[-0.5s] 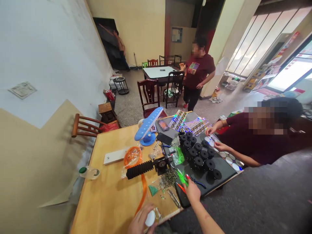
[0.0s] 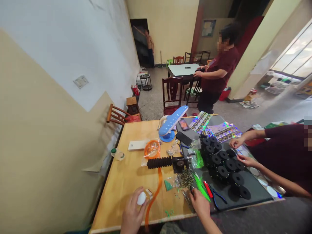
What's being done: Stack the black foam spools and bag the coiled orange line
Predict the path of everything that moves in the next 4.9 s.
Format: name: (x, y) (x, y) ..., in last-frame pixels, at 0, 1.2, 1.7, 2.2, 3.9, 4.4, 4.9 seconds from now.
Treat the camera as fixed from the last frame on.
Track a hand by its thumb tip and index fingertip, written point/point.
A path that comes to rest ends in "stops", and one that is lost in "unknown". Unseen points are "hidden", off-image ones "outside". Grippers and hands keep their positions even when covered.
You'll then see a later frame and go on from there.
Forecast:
clear jar with white lid: (144, 198) (123, 186) stops
coiled orange line in clear plastic bag: (152, 150) (152, 151) (155, 152) (144, 149) (133, 151) (136, 146) (138, 148)
left hand: (147, 201)/(143, 191) (142, 154)/(140, 152) (151, 150)/(150, 151) (139, 150)/(139, 146) (128, 150)/(129, 146) (131, 145)/(131, 143) (133, 145)/(132, 140)

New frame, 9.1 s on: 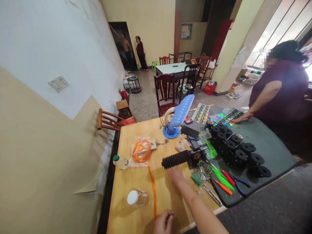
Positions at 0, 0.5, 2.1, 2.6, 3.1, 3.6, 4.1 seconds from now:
left hand: (169, 214)/(172, 215) (165, 207)/(168, 205) (173, 227)/(177, 226) outside/(169, 232) outside/(163, 230) outside outside
right hand: (172, 175)/(170, 170) (178, 195)/(177, 193) (171, 172)/(171, 168) (173, 185)/(173, 173) (170, 185)/(171, 173) (174, 227)/(168, 203) outside/(168, 203)

